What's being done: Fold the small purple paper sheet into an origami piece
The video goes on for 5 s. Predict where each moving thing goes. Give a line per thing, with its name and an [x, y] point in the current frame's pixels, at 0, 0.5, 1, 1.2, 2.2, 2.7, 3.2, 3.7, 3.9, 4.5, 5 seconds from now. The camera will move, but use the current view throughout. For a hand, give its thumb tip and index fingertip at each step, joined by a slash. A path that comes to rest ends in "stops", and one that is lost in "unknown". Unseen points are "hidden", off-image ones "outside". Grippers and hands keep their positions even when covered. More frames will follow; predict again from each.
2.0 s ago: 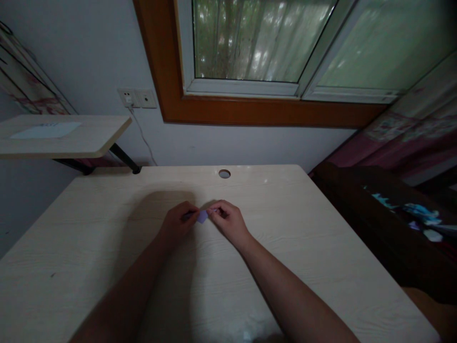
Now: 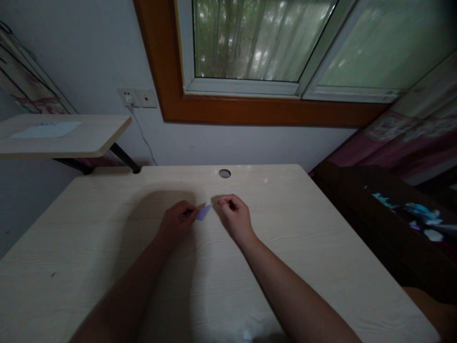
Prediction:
small purple paper sheet: [203, 212] [208, 210] [211, 206] [209, 209] [208, 214] [207, 218] [207, 218] [207, 217] [207, 217] [208, 212] [205, 212]
left hand: [197, 212]/[196, 215] [194, 209]/[195, 213] [194, 209]/[195, 202] [203, 218]/[204, 203] [199, 216]/[205, 212] [201, 216]/[199, 222] [199, 213]/[198, 222] [194, 211]/[198, 222] [194, 209]/[199, 222] [199, 213]/[199, 219] [204, 218]/[202, 220]
right hand: [220, 202]/[218, 203] [219, 203]/[217, 206] [223, 200]/[220, 203] [220, 202]/[218, 206] [215, 204]/[214, 212] [208, 212]/[206, 212] [213, 210]/[210, 214] [213, 209]/[210, 213] stops

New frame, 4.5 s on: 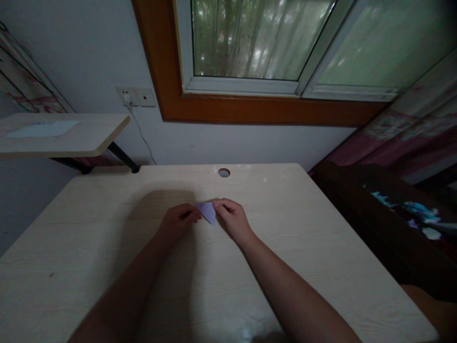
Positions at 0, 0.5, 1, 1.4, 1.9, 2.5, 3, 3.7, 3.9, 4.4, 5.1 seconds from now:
small purple paper sheet: [207, 212] [205, 211] [204, 211] [207, 215] [207, 213] [217, 203] [209, 212] [203, 219] [202, 220] [195, 206] [201, 205]
left hand: [199, 212]/[198, 218] [203, 218]/[202, 219] [200, 214]/[199, 217] [199, 215]/[198, 220] [199, 213]/[199, 214] [195, 210]/[194, 214] [201, 215]/[200, 219] [200, 216]/[199, 219] [200, 216]/[198, 219] [187, 204]/[188, 208] [192, 206]/[194, 206]
right hand: [214, 205]/[211, 208] [212, 206]/[207, 210] [206, 212]/[205, 213] [210, 209]/[211, 215] [210, 208]/[209, 213] [224, 198]/[222, 205] [210, 209]/[211, 214] [205, 215]/[204, 217] [206, 216]/[205, 218] [219, 204]/[216, 204] [209, 209]/[207, 208]

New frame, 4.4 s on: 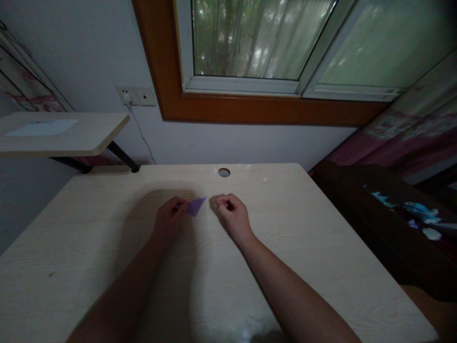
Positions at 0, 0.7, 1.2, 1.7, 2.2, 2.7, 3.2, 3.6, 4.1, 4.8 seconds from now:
small purple paper sheet: [195, 206] [200, 205] [200, 206] [202, 204] [204, 206] [203, 208] stops
left hand: [187, 204]/[188, 207] [192, 206]/[193, 206] [191, 205]/[193, 205] [194, 207]/[195, 207] [196, 209]/[197, 209] [194, 206]/[196, 198] [196, 211]/[199, 200] [193, 212]/[192, 198] [198, 214]/[197, 203] [196, 210]/[196, 206]
right hand: [219, 204]/[216, 204] [209, 209]/[206, 208] [207, 210]/[205, 209] [208, 211]/[208, 207] [208, 211]/[210, 209] [210, 210]/[214, 212] [211, 210]/[215, 211] [210, 212]/[213, 211] [211, 207]/[212, 205] [206, 211]/[204, 207]

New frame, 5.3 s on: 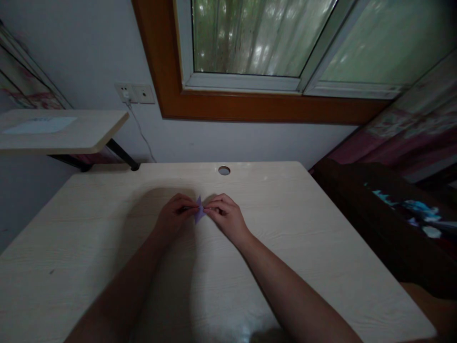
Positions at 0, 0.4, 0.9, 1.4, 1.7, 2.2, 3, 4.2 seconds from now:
left hand: [197, 210]/[197, 208] [197, 210]/[197, 209] [196, 209]/[196, 208] [197, 210]/[197, 209] [197, 210]/[196, 209] [196, 209]/[195, 203] [197, 208]/[191, 191] [188, 201]/[187, 191]
right hand: [205, 211]/[204, 209] [203, 214]/[203, 207] [201, 217]/[204, 204] [205, 212]/[206, 211] [205, 212]/[206, 211] [207, 211]/[207, 199] [210, 207]/[214, 190] [213, 203]/[213, 194]

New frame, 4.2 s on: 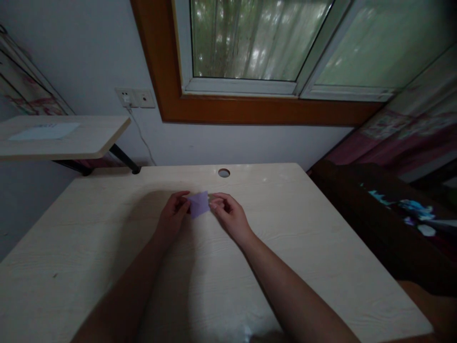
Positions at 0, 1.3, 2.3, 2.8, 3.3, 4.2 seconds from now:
small purple paper sheet: [199, 204] [201, 213] [196, 209] [202, 205] stops
left hand: [189, 203]/[189, 194] [197, 215]/[196, 197] [195, 211]/[193, 197] [197, 210]/[194, 197] [195, 209]/[189, 191] [183, 198]/[176, 187]
right hand: [213, 206]/[213, 196] [209, 215]/[212, 196] [205, 215]/[211, 193] [209, 213]/[216, 190] stops

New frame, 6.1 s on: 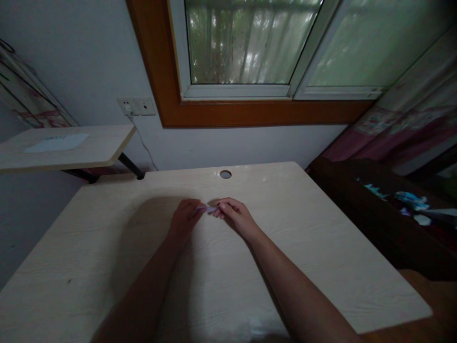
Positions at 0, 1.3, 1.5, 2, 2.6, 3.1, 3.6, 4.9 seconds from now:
left hand: [203, 210]/[206, 208] [199, 213]/[201, 197] [198, 217]/[210, 210] [204, 215]/[208, 207] [207, 215]/[208, 211] [202, 210]/[205, 211] [203, 211]/[203, 209] [205, 213]/[205, 206]
right hand: [221, 205]/[215, 205] [220, 204]/[223, 211] [219, 205]/[222, 213] [216, 215]/[212, 208] [215, 212]/[211, 209] [215, 211]/[212, 210] [214, 210]/[212, 214] [215, 207]/[218, 209]

